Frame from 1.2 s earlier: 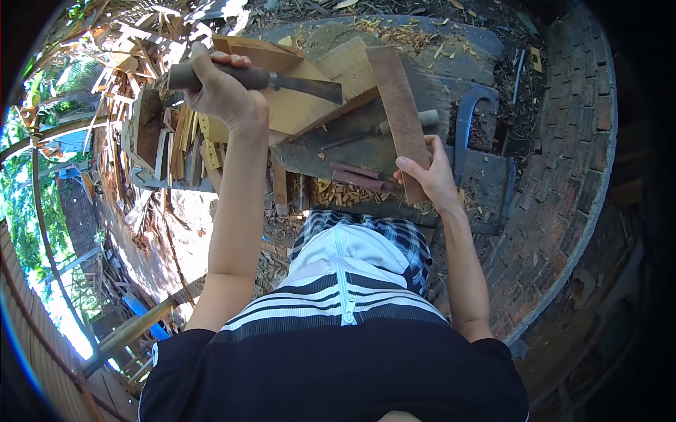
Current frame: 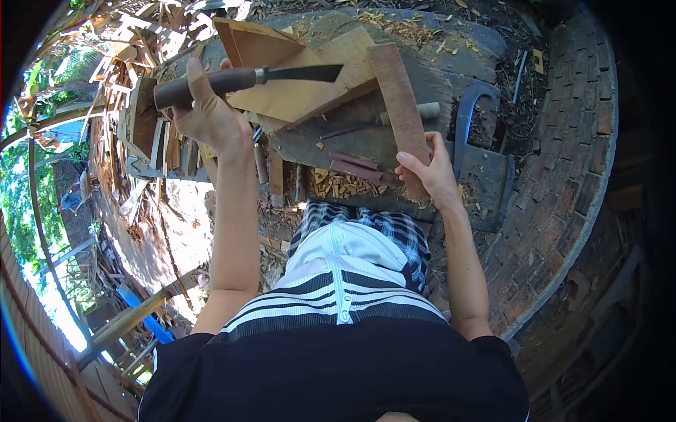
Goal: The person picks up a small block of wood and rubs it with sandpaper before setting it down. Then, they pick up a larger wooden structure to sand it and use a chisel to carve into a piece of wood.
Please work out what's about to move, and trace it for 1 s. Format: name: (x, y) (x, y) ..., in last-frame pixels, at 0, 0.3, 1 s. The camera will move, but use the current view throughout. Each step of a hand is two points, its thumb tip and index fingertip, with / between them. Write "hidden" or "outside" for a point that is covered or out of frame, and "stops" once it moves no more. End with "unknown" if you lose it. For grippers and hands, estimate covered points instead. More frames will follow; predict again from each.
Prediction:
wooden-handled carving chisel: (249, 77) (249, 113) (239, 85)
flat reddish-brown wood plank: (400, 116) (384, 102) (369, 69)
left hand: (199, 61)/(192, 69) (227, 70)/(220, 78) (186, 44)/(194, 58)
right hand: (400, 154)/(415, 142) (379, 133)/(390, 125) (365, 94)/(375, 89)

